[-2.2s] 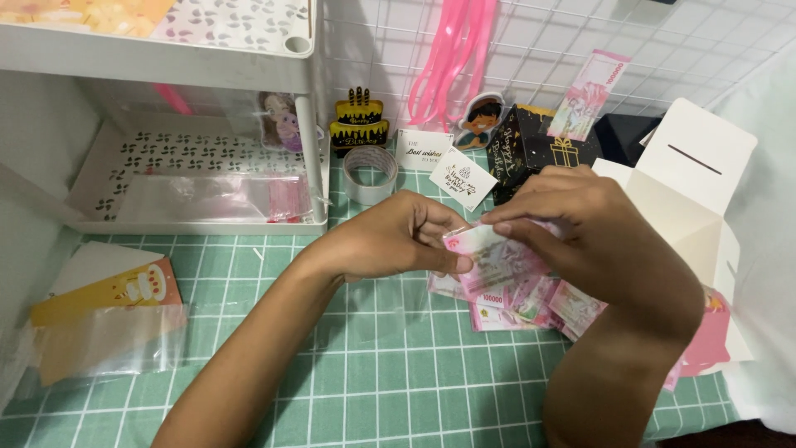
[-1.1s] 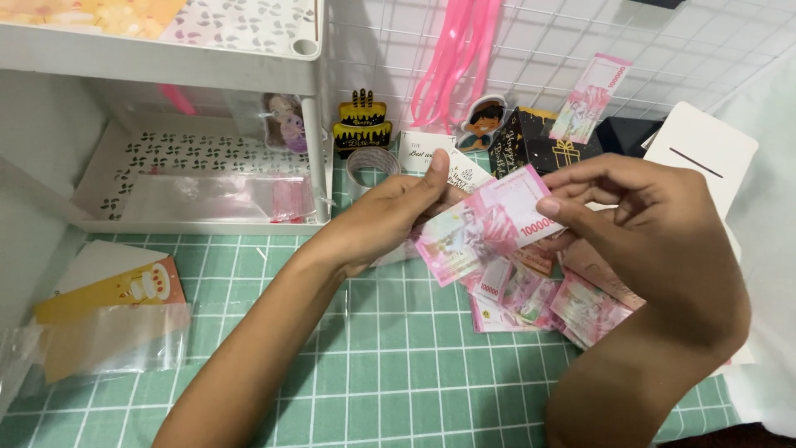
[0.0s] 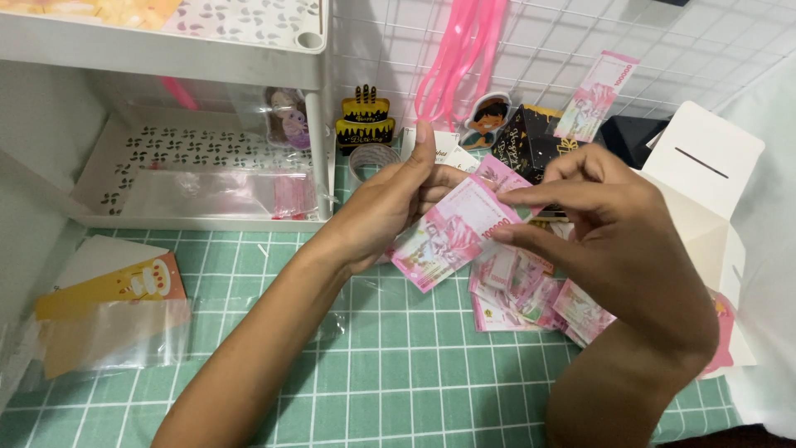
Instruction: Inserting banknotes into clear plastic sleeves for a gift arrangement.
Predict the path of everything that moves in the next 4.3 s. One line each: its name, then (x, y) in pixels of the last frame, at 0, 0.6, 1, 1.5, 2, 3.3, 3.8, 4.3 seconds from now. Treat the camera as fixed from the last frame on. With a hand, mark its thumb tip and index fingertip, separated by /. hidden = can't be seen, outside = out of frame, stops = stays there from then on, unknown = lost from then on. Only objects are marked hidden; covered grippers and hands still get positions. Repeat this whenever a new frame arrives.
pink 100000 rupiah banknote: (450, 234) (430, 246) (434, 246) (434, 242) (433, 243) (407, 266) (394, 277) (448, 293)
strip of clear plastic sleeves: (458, 234) (451, 240) (452, 239) (455, 236) (455, 237) (453, 251) (466, 244) (499, 295)
left hand: (432, 131)/(486, 196) (423, 125)/(495, 190) (427, 122)/(496, 186) (438, 135)/(494, 180) (452, 143)/(496, 182) (451, 191)/(486, 220) (447, 202)/(433, 252) (402, 309)/(396, 296)
right hand: (500, 242)/(505, 194) (475, 256)/(468, 217) (484, 251)/(474, 213) (484, 234)/(493, 200) (473, 246)/(485, 204) (473, 290)/(457, 152) (503, 225)/(477, 202) (559, 292)/(549, 271)

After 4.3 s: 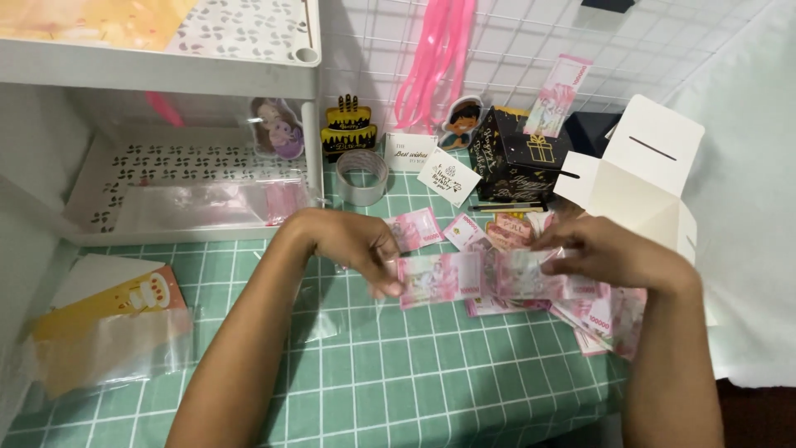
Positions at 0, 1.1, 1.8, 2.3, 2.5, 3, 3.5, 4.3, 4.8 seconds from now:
pink 100000 rupiah banknote: (439, 279) (424, 294) stops
pink 100000 rupiah banknote: (408, 231) (408, 231) (408, 231) (408, 231) (408, 231) (408, 231) (408, 231) (388, 236) (394, 233)
strip of clear plastic sleeves: (485, 277) (467, 296) stops
left hand: (399, 297)/(391, 287) (376, 306)/(373, 293) (377, 301)/(368, 287) stops
right hand: (538, 269)/(528, 253) (414, 218)/(418, 213) (426, 254)/(419, 210) (422, 226)/(414, 217) (413, 224)/(412, 221) (415, 225)/(421, 238) (411, 227)/(417, 231) (411, 225)/(415, 219) (419, 210)/(416, 211)

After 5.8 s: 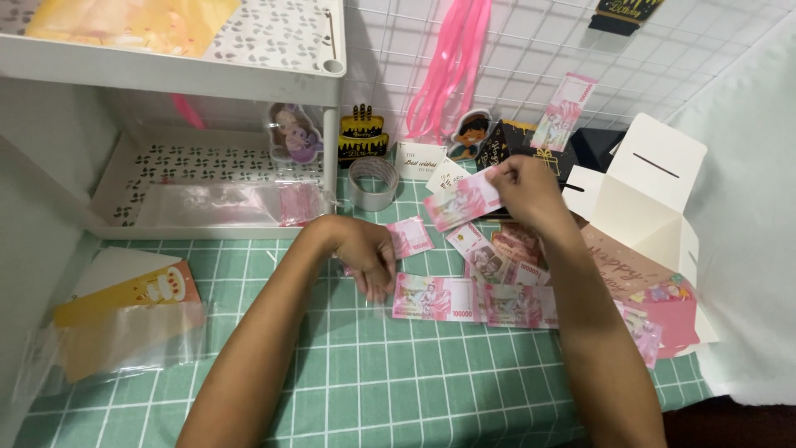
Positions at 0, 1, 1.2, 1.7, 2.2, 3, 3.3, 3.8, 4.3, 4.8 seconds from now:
pink 100000 rupiah banknote: (434, 299) (493, 271) (507, 275) (503, 264) (503, 266) (503, 270) (505, 267) (505, 271) (504, 276) (493, 273)
pink 100000 rupiah banknote: (464, 199) (510, 147) (531, 137) (530, 183) (533, 195) (506, 217) (484, 225) (479, 225) (472, 231) (455, 239)
strip of clear plastic sleeves: (480, 302) (486, 262) (490, 251) (489, 249) (487, 250) (483, 253) (479, 248) (480, 248) (478, 250) (472, 257)
left hand: (387, 293)/(392, 293) (442, 264)/(476, 233) (453, 250)/(482, 214) (453, 235)/(472, 206) (447, 239)/(466, 204) (449, 251)/(477, 219) (452, 246)/(478, 220) (454, 215)/(476, 208) (456, 223)/(479, 204) (465, 243)/(481, 200)
right hand: (491, 180)/(489, 180) (529, 137)/(530, 107) (562, 134)/(558, 130) (539, 181)/(543, 150) (540, 193)/(540, 161) (508, 214)/(503, 201) (484, 223)/(479, 209) (509, 206)/(507, 180) (506, 203)/(504, 180) (477, 210)/(484, 186)

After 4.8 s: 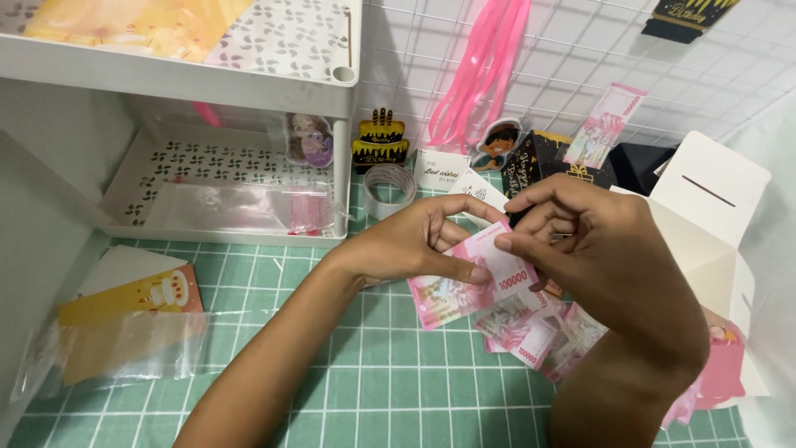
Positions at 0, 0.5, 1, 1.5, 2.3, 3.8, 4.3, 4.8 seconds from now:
pink 100000 rupiah banknote: (512, 314) (512, 306) (513, 274) (499, 218) (502, 217) (508, 246) (533, 290) (577, 340)
pink 100000 rupiah banknote: (471, 276) (462, 267) (453, 263) (445, 265) (450, 262) (438, 275) (433, 282) (486, 334)
strip of clear plastic sleeves: (490, 290) (486, 282) (482, 267) (477, 255) (479, 256) (488, 270) (501, 288) (535, 338)
left hand: (482, 280)/(505, 230) (483, 259)/(501, 209) (478, 215)/(493, 191) (465, 184)/(493, 183) (452, 164)/(492, 182) (472, 205)/(492, 186) (438, 287)/(459, 260) (429, 338)/(433, 329)
right hand: (498, 246)/(509, 218) (513, 246)/(510, 236) (508, 243)/(505, 235) (498, 234)/(490, 236) (504, 230)/(504, 246) (571, 211)/(477, 176) (530, 256)/(503, 209) (555, 335)/(553, 317)

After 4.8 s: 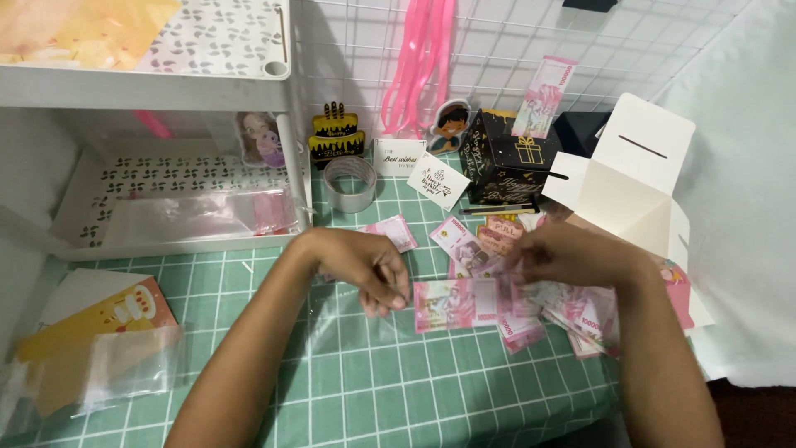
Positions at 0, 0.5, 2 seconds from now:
strip of clear plastic sleeves: (500, 300) (489, 306) (485, 311)
left hand: (399, 312)/(405, 305) (396, 328)/(402, 320) (391, 322)/(397, 323)
right hand: (518, 295)/(515, 278) (411, 230)/(410, 227) (389, 231)/(402, 215)

